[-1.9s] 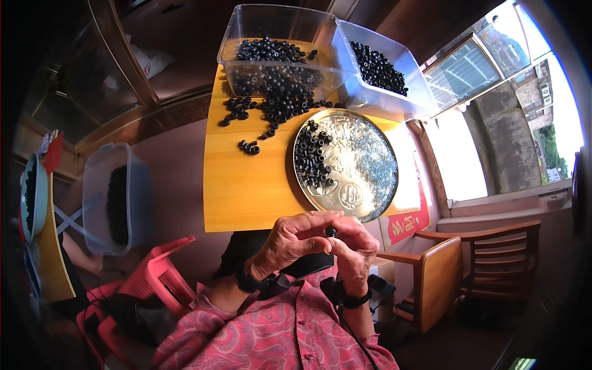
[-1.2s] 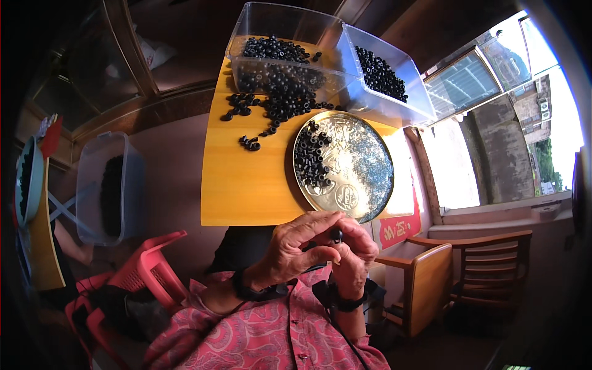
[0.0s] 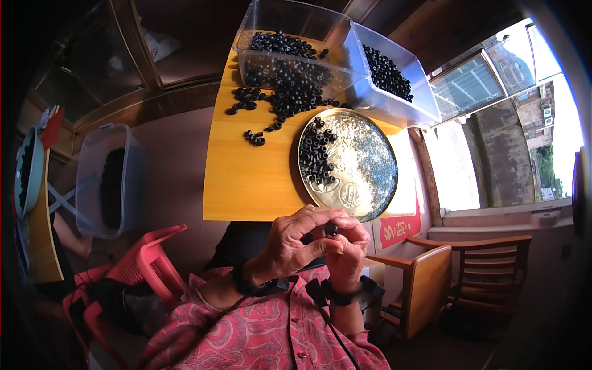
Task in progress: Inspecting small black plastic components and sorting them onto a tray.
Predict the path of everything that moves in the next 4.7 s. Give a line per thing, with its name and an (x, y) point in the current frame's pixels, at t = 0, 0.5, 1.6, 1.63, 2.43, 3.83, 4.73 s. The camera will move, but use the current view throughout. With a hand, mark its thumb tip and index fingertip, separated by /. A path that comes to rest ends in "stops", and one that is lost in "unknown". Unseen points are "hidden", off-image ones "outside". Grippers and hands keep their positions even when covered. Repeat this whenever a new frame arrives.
small black plastic component: (331, 228) (340, 240) (337, 235) (337, 235) (335, 233) (329, 233) (326, 232)
left hand: (336, 248)/(338, 213) (335, 246)/(350, 225) (332, 238)/(339, 226) (332, 238)/(338, 226) (332, 240)/(335, 225) (323, 232)/(331, 221) (320, 229)/(319, 222)
right hand: (334, 240)/(336, 223) (348, 245)/(346, 226) (339, 239)/(343, 235) (339, 239)/(343, 235) (339, 237)/(341, 230) (330, 243)/(340, 237) (326, 242)/(330, 223)

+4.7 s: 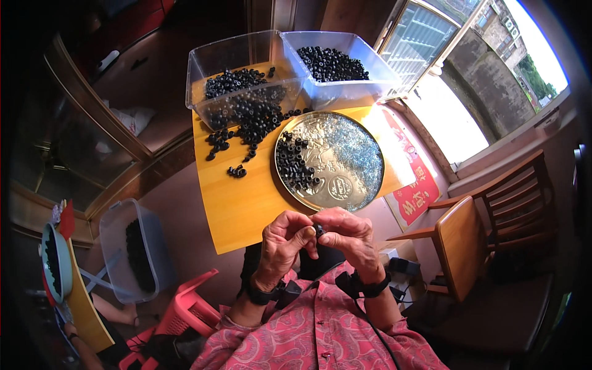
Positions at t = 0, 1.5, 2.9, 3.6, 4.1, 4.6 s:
left hand: (310, 228)/(309, 223) (325, 244)/(325, 215) (315, 240)/(316, 223) (233, 110)/(235, 116) (225, 131)/(227, 131) (274, 209)/(271, 205)
right hand: (321, 238)/(318, 220) (324, 235)/(327, 224) (321, 238)/(319, 194) (325, 230)/(317, 212) (331, 224)/(324, 210) (330, 209)/(330, 201)

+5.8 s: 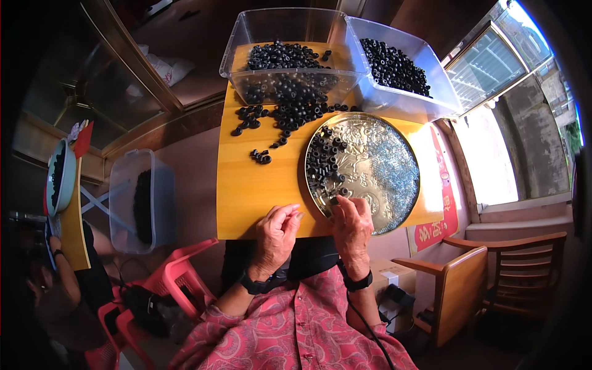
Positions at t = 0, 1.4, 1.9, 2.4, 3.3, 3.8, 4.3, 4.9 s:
small black plastic ring housing: hidden hidden (323, 212) (307, 214) (260, 182) (259, 182) (263, 188) (277, 198)
small black plastic cap: hidden hidden hidden hidden hidden hidden (280, 191) (283, 203)
left hand: (298, 216)/(297, 208) (308, 220)/(307, 212) (308, 218)/(313, 210) (302, 212)/(307, 207) (254, 187)/(259, 179) (253, 186)/(257, 177) (254, 191)/(260, 178) (268, 200)/(277, 188)
right hand: (339, 208)/(341, 199) (328, 209)/(329, 199) (326, 217)/(329, 210) (314, 226)/(313, 215) (283, 157)/(274, 151) (282, 152)/(279, 148) (283, 192)/(284, 184) (289, 208)/(288, 199)

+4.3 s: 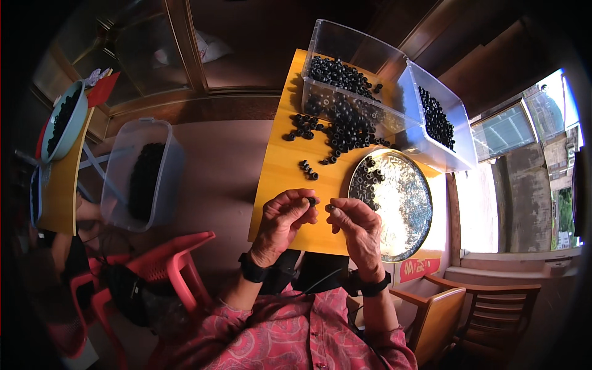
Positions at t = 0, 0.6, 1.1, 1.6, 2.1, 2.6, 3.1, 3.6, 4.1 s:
small black plastic ring housing: (312, 202) (325, 215) (325, 220) (330, 225) stops
small black plastic cap: (329, 208) (331, 220) hidden hidden hidden hidden hidden hidden hidden
left hand: (303, 202)/(310, 191) (318, 215)/(326, 205) (318, 216)/(326, 210) (326, 223)/(331, 219) (326, 224)/(331, 219) unknown
right hand: (334, 210)/(333, 202) (336, 226)/(336, 217) (367, 238)/(370, 232) (375, 237)/(378, 233) (400, 229)/(404, 218) (401, 233)/(401, 226) (400, 239)/(401, 237) (391, 241)/(393, 239) (397, 234)/(400, 231)

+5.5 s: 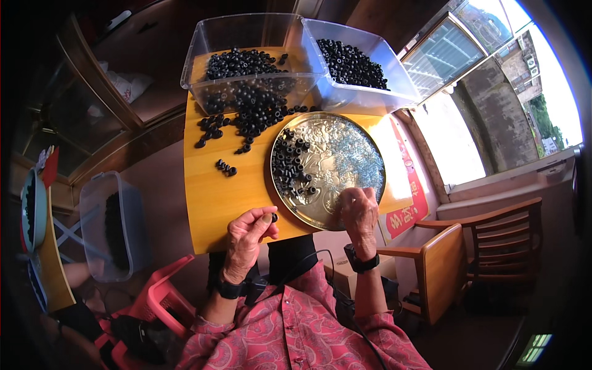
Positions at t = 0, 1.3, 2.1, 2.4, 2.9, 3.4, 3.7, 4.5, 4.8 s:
small black plastic ring housing: (274, 217) (284, 226) (281, 221) (288, 225) (289, 225) (290, 225) (290, 226) (290, 230) (284, 235)
small black plastic cap: hidden hidden (298, 226) (296, 226) (293, 227) (293, 226) (293, 227) (292, 231) (285, 236)
left hand: (267, 216)/(274, 210) (276, 221)/(289, 213) (270, 217)/(284, 211) (278, 219)/(290, 215) (280, 220)/(291, 216) (281, 220)/(291, 216) (282, 222)/(291, 217) (284, 225)/(292, 222) (279, 230)/(283, 230)
right hand: (347, 195)/(349, 193) (291, 228)/(292, 219) (304, 229)/(300, 218) (301, 230)/(299, 222) (298, 234)/(297, 224) (300, 234)/(298, 224) (301, 233)/(298, 223) (298, 236)/(297, 229) (291, 243)/(291, 235)

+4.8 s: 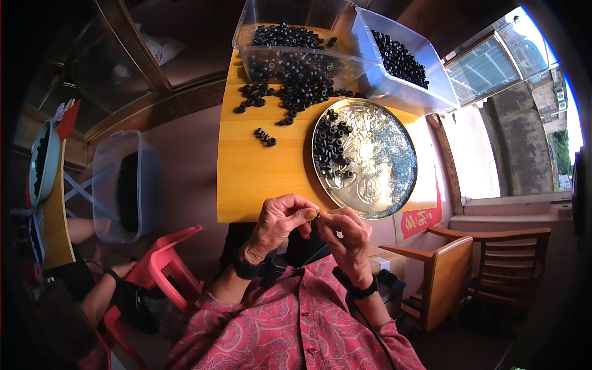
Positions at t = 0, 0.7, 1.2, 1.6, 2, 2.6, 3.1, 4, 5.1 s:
small black plastic ring housing: (316, 215) (309, 220) hidden hidden hidden hidden hidden (270, 194) (279, 195)
small black plastic cap: (317, 216) (310, 222) hidden hidden hidden hidden hidden (271, 194) (280, 195)
left hand: (313, 208)/(316, 210) (305, 211)/(310, 212) (290, 203)/(291, 202) (278, 195)/(276, 192) (277, 198)/(278, 192) (276, 206)/(281, 194) (285, 212)/(283, 201) (266, 190)/(268, 186) (269, 191)/(281, 190)
right hand: (322, 225)/(324, 215) (316, 224)/(319, 217) (294, 210)/(296, 206) (285, 200)/(283, 198) (284, 200)/(285, 197) (287, 200)/(286, 198) (272, 203)/(261, 190) (282, 196)/(284, 178) (294, 198)/(290, 189)

